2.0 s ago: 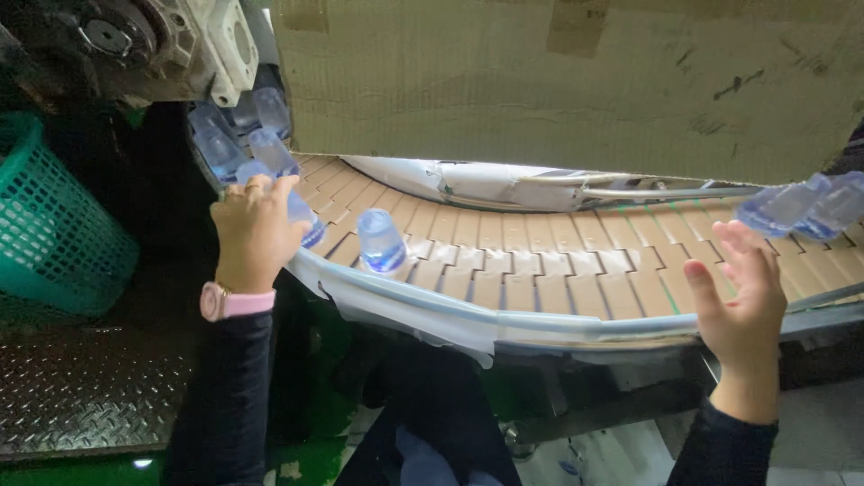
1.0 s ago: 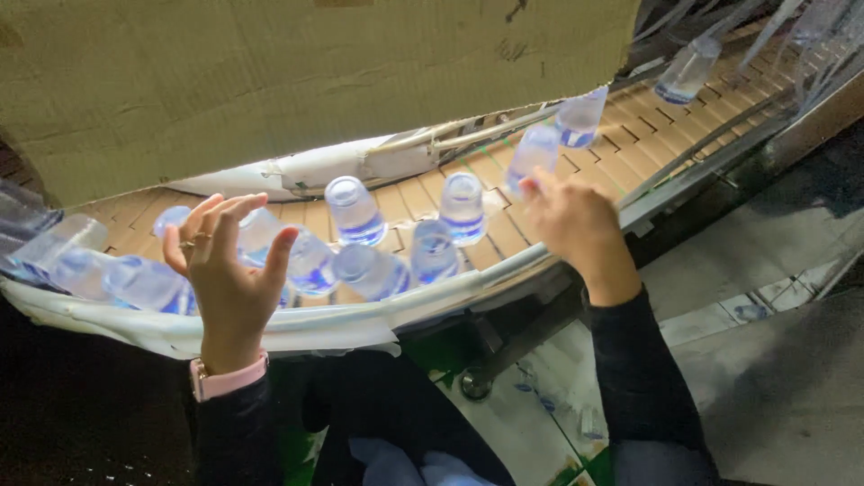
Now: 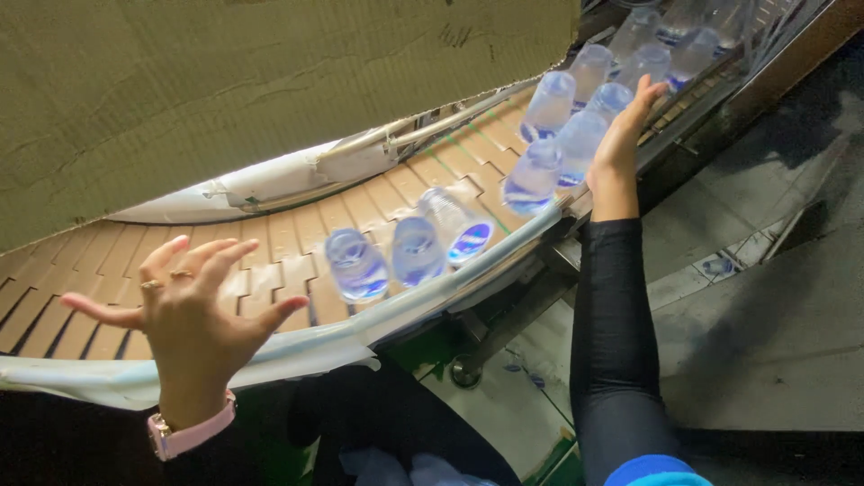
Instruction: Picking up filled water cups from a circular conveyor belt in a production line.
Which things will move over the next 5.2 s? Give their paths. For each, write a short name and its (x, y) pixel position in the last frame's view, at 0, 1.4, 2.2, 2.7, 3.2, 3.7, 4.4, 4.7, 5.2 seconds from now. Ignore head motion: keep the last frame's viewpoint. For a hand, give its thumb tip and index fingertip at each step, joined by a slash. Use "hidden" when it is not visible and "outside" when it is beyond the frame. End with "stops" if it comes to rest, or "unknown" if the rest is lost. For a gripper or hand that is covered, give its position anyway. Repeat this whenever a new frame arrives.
clear water cup with blue lid: hidden hidden hidden hidden (120, 334) (281, 287) (230, 251) (218, 238) (378, 186)
clear water cup with blue lid: hidden hidden hidden hidden (279, 245) (279, 245) (521, 120) (520, 131) (590, 87)
left hand: (303, 306)/(247, 250) (253, 284)/(196, 242) (248, 289)/(214, 265) (247, 283)/(221, 267) (303, 314)/(267, 261) (287, 296)/(277, 260) (289, 304)/(281, 258) (278, 297)/(247, 255) (268, 295)/(210, 250)
right hand: (664, 95)/(651, 73) (485, 172)/(492, 143) (477, 175)/(474, 115) (552, 141)/(524, 175) (677, 96)/(670, 69) (632, 110)/(622, 79) (519, 160)/(509, 112) (533, 161)/(536, 127) (536, 160)/(534, 106)

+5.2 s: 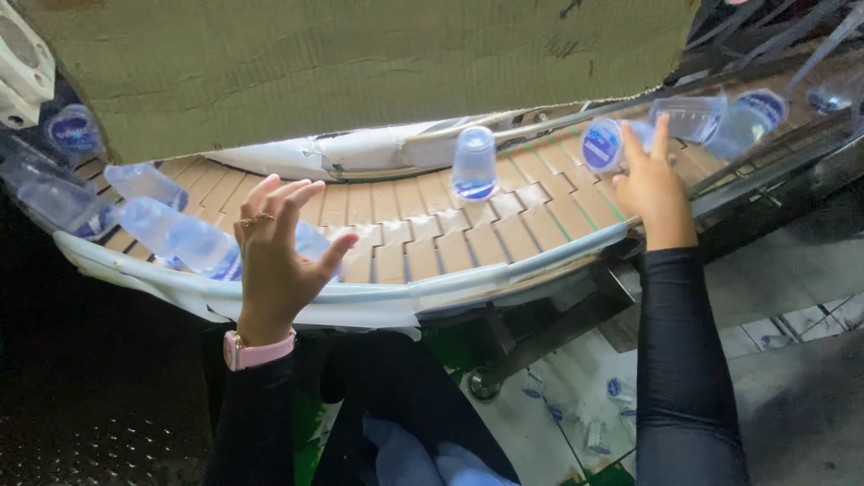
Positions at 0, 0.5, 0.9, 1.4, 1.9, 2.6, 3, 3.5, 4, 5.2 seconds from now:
clear water cup with blue lid: hidden hidden hidden (162, 228) (350, 244) (297, 197) (426, 183) (426, 183) (426, 183) hidden
clear water cup with blue lid: hidden hidden hidden hidden (499, 172) (472, 161) (587, 131) hidden hidden hidden
left hand: (358, 239)/(322, 189) (345, 232)/(320, 208) (347, 228)/(322, 211) (342, 228)/(317, 209) (370, 253)/(348, 234) (318, 223)/(269, 169) (333, 228)/(317, 200) (173, 245)/(147, 203) (440, 223)/(414, 127) (363, 259)/(346, 229)
right hand: (616, 180)/(626, 128) (613, 190)/(579, 213) (669, 150)/(625, 179) (716, 166)/(673, 128) (495, 210)/(528, 173) (462, 203)/(480, 191) (462, 199)/(503, 128) (481, 184)/(507, 151) (513, 217)/(516, 203) (727, 139)/(737, 130)

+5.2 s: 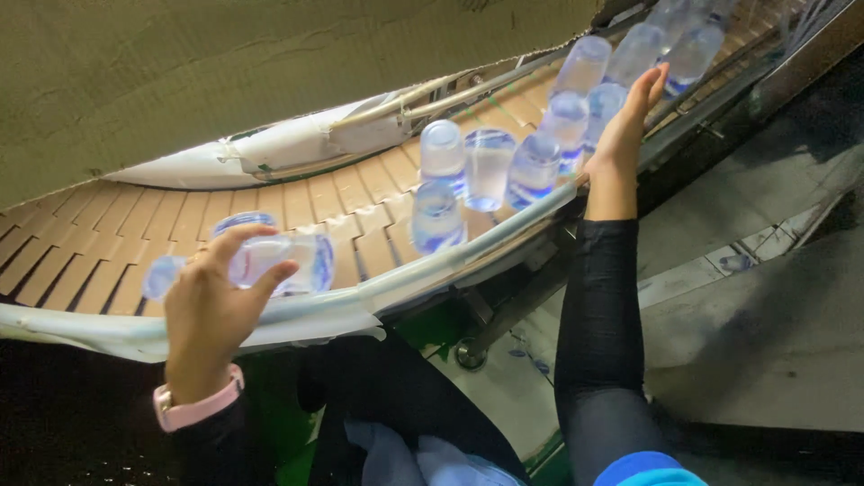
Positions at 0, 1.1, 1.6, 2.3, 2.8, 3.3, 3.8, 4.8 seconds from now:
clear water cup with blue lid: (263, 259) (258, 222) (352, 190) (352, 190) (352, 190) hidden hidden hidden
clear water cup with blue lid: hidden hidden hidden hidden hidden (84, 237) (325, 232) (541, 105)
left hand: (296, 268)/(273, 238) (269, 244)/(276, 211) (291, 225)/(242, 171) (265, 225)/(229, 205) (265, 229)/(237, 212) (272, 226)/(245, 215) (341, 253)/(314, 197) (324, 242)/(303, 208)
right hand: (658, 75)/(670, 64) (522, 116)/(542, 103) (537, 138)/(552, 134) (589, 75)/(588, 70) (689, 73)/(644, 101) (731, 70)/(738, 58) (673, 72)/(655, 37) (576, 77)/(568, 70)

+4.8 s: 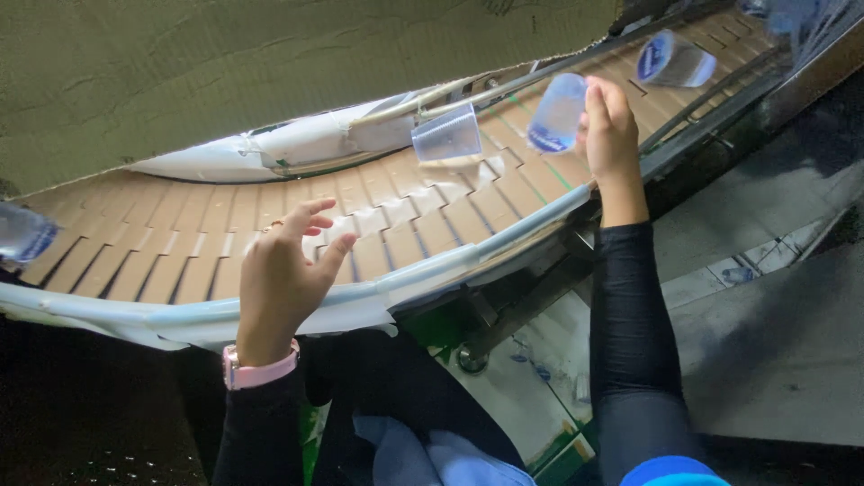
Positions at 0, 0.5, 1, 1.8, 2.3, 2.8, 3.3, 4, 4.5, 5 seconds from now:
clear water cup with blue lid: (559, 113) (678, 52) hidden hidden hidden hidden hidden hidden hidden hidden
clear water cup with blue lid: (447, 136) (482, 125) (591, 82) hidden hidden hidden hidden hidden hidden hidden
clear water cup with blue lid: hidden hidden hidden hidden (322, 250) (332, 222) (277, 221) (310, 194) stops
left hand: (351, 237)/(330, 204) (331, 233)/(305, 202) (327, 231)/(306, 212) (328, 227)/(310, 216) (383, 251)/(321, 201) (348, 233)/(306, 206) (355, 256)/(299, 204) (306, 224)/(295, 198) (309, 225)/(287, 205) (316, 225)/(311, 221)
right hand: (596, 87)/(587, 80) (502, 140)/(494, 104) (472, 206)/(449, 215) (690, 141)/(714, 99) (698, 113)/(686, 116) (695, 101)/(635, 73) (464, 147)/(476, 107) (514, 139)/(514, 92) (496, 161)/(485, 149) (536, 155)/(537, 177)

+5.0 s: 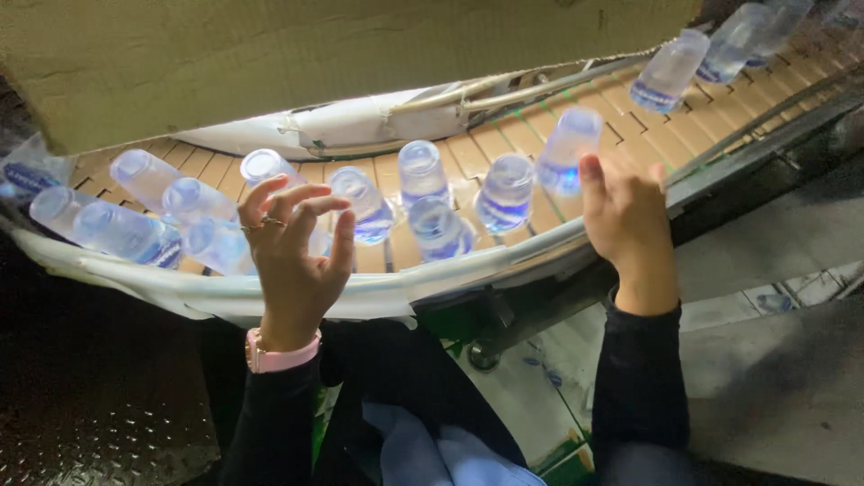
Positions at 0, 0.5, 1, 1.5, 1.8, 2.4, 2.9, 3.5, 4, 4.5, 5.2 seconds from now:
clear water cup with blue lid: hidden hidden (354, 229) (322, 208) (353, 193) (345, 186) (504, 138) (504, 138) hidden hidden hidden
clear water cup with blue lid: hidden hidden hidden (613, 160) (613, 160) (540, 140) (699, 94) hidden hidden hidden hidden
clear water cup with blue lid: hidden hidden hidden (437, 146) (437, 146) (437, 146) (560, 111) (788, 46) hidden hidden hidden
clear water cup with blue lid: hidden hidden hidden hidden hidden hidden hidden hidden (118, 176) (118, 176) (329, 202)
left hand: (347, 213)/(342, 208) (346, 209)/(339, 211) (414, 249)/(364, 200) (355, 218)/(304, 172) (333, 218)/(343, 171) (357, 219)/(309, 163) (343, 214)/(306, 176) (347, 208)/(323, 194) (348, 203)/(333, 204) (372, 223)/(324, 200) (317, 217)/(321, 180)
right hand: (583, 158)/(579, 181) (751, 142)/(719, 115) (774, 114)/(717, 78) (742, 115)/(719, 80) (568, 137)/(562, 125) (532, 186)/(535, 188) (579, 110)/(577, 86) (724, 97)/(637, 151) (720, 85)/(711, 64) (578, 153)/(557, 225) (441, 184)/(477, 155)

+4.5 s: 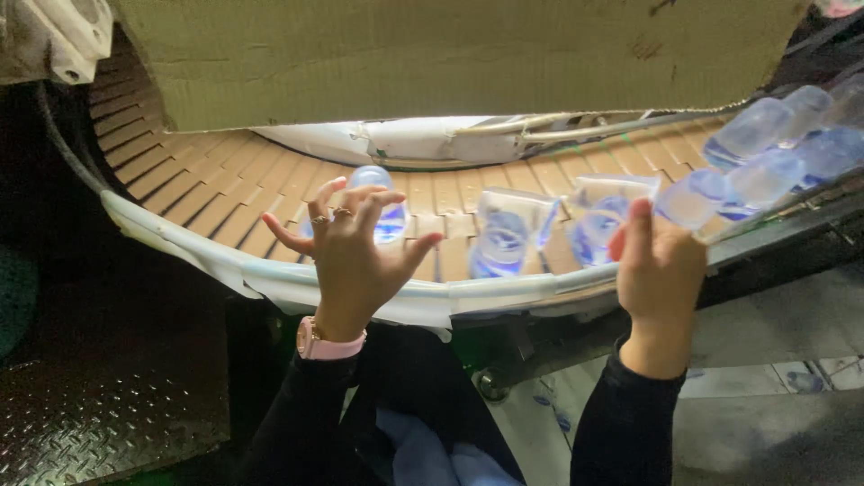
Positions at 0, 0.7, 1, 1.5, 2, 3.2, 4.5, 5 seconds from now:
clear water cup with blue lid: (375, 203) (397, 211) (412, 186) (525, 173) (525, 173) hidden hidden hidden
left hand: (441, 236)/(397, 208) (381, 223)/(393, 190) (428, 233)/(402, 196) (299, 227)/(264, 191) (430, 264)/(400, 172) (535, 230)/(539, 160) (504, 267)/(512, 207) (497, 233)/(496, 197)
right hand: (647, 200)/(612, 266) (503, 210)/(544, 188) (472, 245)/(482, 187) (475, 244)/(491, 193) (556, 212)/(594, 179) (769, 158)/(777, 131) (764, 130)/(733, 115) (531, 212)/(535, 195)

